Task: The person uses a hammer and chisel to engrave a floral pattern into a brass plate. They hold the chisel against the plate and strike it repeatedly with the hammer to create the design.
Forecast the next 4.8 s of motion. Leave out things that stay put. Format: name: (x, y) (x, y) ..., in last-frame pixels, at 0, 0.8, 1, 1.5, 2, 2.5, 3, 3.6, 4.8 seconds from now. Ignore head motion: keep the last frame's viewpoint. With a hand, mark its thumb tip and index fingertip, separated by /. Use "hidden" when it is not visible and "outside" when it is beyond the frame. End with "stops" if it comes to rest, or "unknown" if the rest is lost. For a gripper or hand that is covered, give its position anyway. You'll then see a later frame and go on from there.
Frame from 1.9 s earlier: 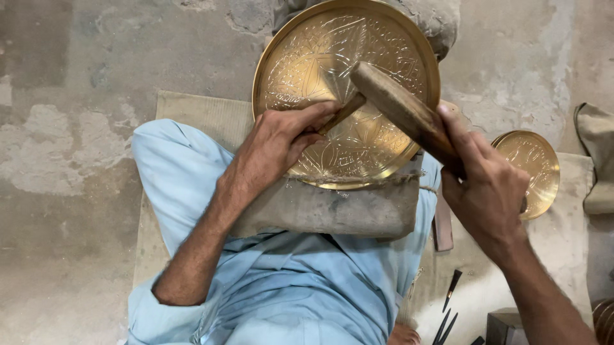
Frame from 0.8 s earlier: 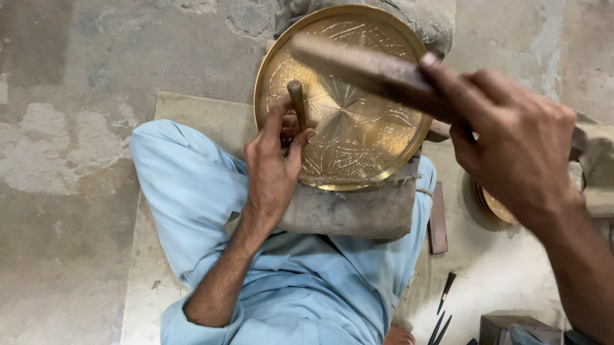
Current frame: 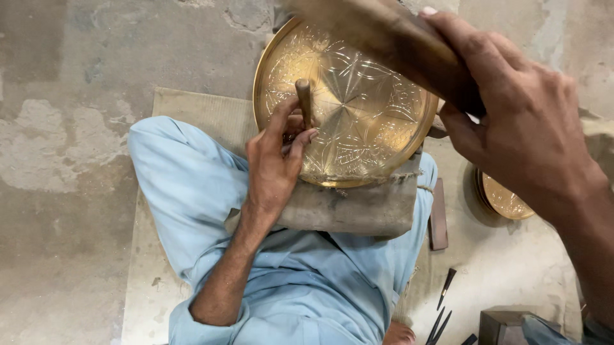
wooden mallet stick: (413, 48) (397, 80) (405, 85) (420, 119) (435, 159) (425, 177) (449, 172) (447, 137) (402, 75)
small engraving chisel: (306, 104) (308, 105) (315, 107) (345, 118) (361, 136) (360, 132) (363, 136) (353, 127) (319, 108)
left hand: (313, 130)/(302, 94) (317, 133)/(303, 98) (316, 131)/(310, 96) (329, 143)/(345, 105) (330, 149)/(363, 123) (330, 147)/(362, 120) (330, 149)/(364, 124) (327, 141)/(352, 110) (317, 137)/(315, 96)
right hand: (455, 99)/(429, 31) (463, 104)/(434, 43) (466, 113)/(440, 56) (457, 156)/(457, 110) (437, 193)/(458, 171) (428, 211)/(447, 182) (445, 193)/(470, 175) (451, 177)/(470, 151) (445, 116)/(429, 53)

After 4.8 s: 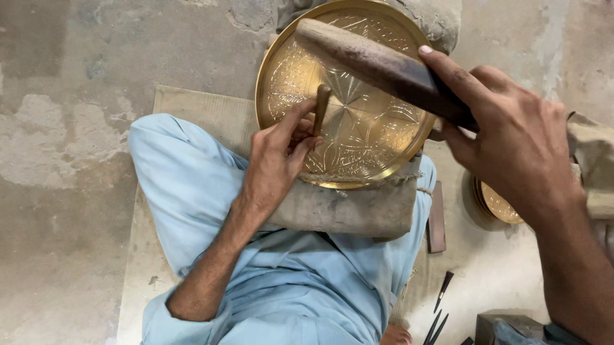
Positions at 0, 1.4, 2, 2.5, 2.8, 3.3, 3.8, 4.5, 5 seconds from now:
wooden mallet stick: (403, 80) (377, 58) (371, 63) (382, 66) (414, 67) (403, 97) (412, 100) (438, 113) (456, 152)
small engraving chisel: (320, 110) (295, 115) (290, 117) (299, 116) (310, 118) (308, 114) (327, 118) (340, 123) (355, 140)
left hand: (318, 139)/(316, 99) (311, 139)/(292, 112) (312, 139)/(286, 119) (314, 141)/(294, 113) (318, 147)/(307, 113) (317, 142)/(301, 105) (321, 145)/(320, 105) (325, 152)/(333, 111) (330, 156)/(354, 122)
right hand: (446, 121)/(430, 59) (434, 93)/(411, 21) (421, 86)/(385, 33) (440, 100)/(404, 35) (447, 115)/(423, 50) (452, 121)/(425, 69) (466, 126)/(443, 70) (455, 154)/(471, 102) (446, 172)/(465, 148)

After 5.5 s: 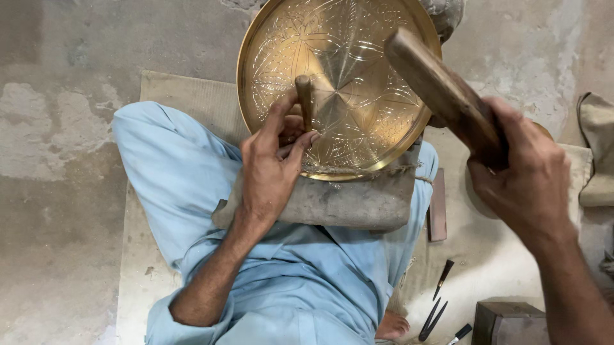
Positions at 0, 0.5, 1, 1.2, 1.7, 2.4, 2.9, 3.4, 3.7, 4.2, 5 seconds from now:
wooden mallet stick: (456, 105) (452, 47) (433, 42) (414, 83) (436, 91) (440, 144) (496, 121) (479, 128) (501, 84) (471, 48) (387, 37)
small engraving chisel: (306, 103) (302, 106) (301, 105) (306, 108) (331, 108) (357, 122) (357, 122) (356, 118) (349, 114) (307, 105) (279, 79)
left hand: (316, 135)/(299, 87) (316, 134)/(295, 94) (317, 134)/(298, 96) (315, 132)/(300, 91) (325, 144)/(325, 97) (329, 147)/(356, 105) (332, 144)/(360, 104) (329, 140)/(352, 100) (324, 140)/(342, 96) (316, 136)/(299, 92) (297, 103)/(276, 72)
right hand: (469, 149)/(483, 99) (469, 94)/(463, 5) (472, 93)/(453, 11) (481, 110)/(447, 48) (468, 139)/(468, 73) (464, 188)/(467, 137) (472, 176)/(515, 134) (465, 172)/(492, 130) (462, 156)/(486, 106) (464, 118)/(463, 58) (459, 80)/(425, 8)

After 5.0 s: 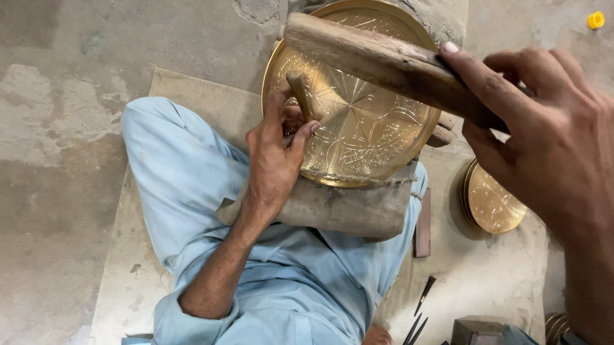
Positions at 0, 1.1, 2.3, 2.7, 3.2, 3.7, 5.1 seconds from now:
wooden mallet stick: (413, 74) (395, 73) (392, 83) (389, 57) (430, 99) (466, 144) (451, 62)
small engraving chisel: (302, 97) (293, 100) (295, 110) (293, 110) (360, 114) (367, 127) (320, 102)
left hand: (315, 121)/(300, 90) (309, 121)/(289, 92) (310, 127)/(294, 106) (315, 129)/(291, 109) (335, 137)/(357, 103) (335, 139)/(364, 110) (328, 131)/(319, 96)
right hand: (470, 117)/(452, 55) (455, 89)/(411, 17) (458, 93)/(410, 33) (442, 101)/(408, 30) (470, 156)/(477, 93) (461, 180)/(484, 147) (462, 97)/(459, 44)

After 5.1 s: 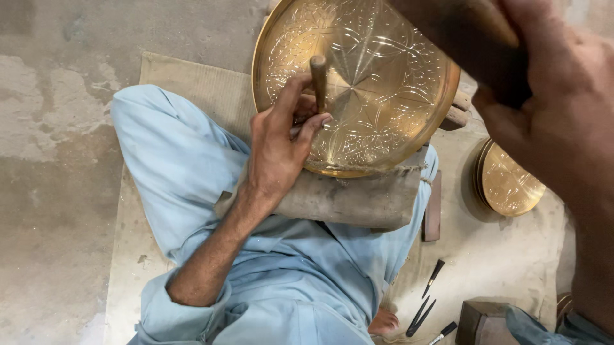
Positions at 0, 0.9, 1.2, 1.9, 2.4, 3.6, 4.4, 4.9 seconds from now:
wooden mallet stick: (465, 34) (440, 87) (441, 106) (456, 116) (416, 94) (380, 46) (443, 26) (398, 32)
small engraving chisel: (319, 84) (347, 92) (364, 103) (286, 90) (284, 105) (298, 94) (304, 83) (292, 95)
left hand: (329, 116)/(318, 78) (336, 122)/(345, 83) (336, 126)/(361, 84) (306, 115)/(280, 73) (314, 116)/(288, 99) (317, 115)/(302, 89) (318, 111)/(305, 85) (315, 115)/(294, 94)
right hand: (476, 73)/(474, 11) (487, 126)/(506, 72) (483, 147)/(493, 118) (467, 162)/(479, 128) (462, 132)/(455, 76) (449, 60)/outside (475, 60)/outside (459, 64)/(412, 13)

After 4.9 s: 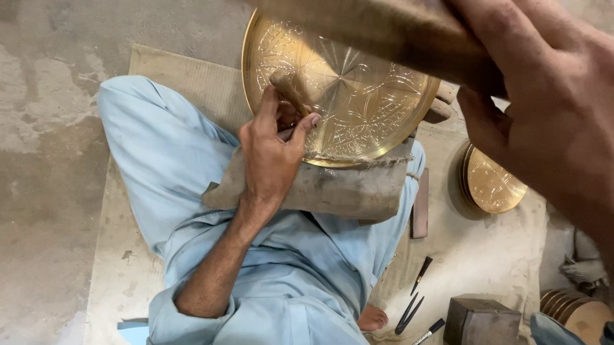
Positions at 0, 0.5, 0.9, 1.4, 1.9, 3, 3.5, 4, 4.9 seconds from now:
wooden mallet stick: (403, 34) (392, 63) (374, 62) (353, 91) (357, 103) (468, 139) (449, 143) (433, 167) (396, 86)
small engraving chisel: (291, 94) (279, 101) (279, 103) (286, 119) hidden (377, 116) (382, 117) (381, 108) (297, 104)
left hand: (313, 115)/(292, 94) (305, 118)/(284, 98) (305, 119)/(285, 99) (309, 124)/(289, 117) (291, 117)/(281, 129) (350, 134)/(380, 99) (352, 132)/(386, 103) (354, 124)/(381, 100) (316, 121)/(294, 99)
right hand: (461, 68)/(418, 15) (444, 89)/(425, 12) (441, 80)/(402, 16) (430, 86)/(360, 35) (448, 136)/(451, 67) (460, 185)/(505, 152) (468, 186)/(504, 144) (447, 211)/(465, 162) (469, 132)/(454, 71)

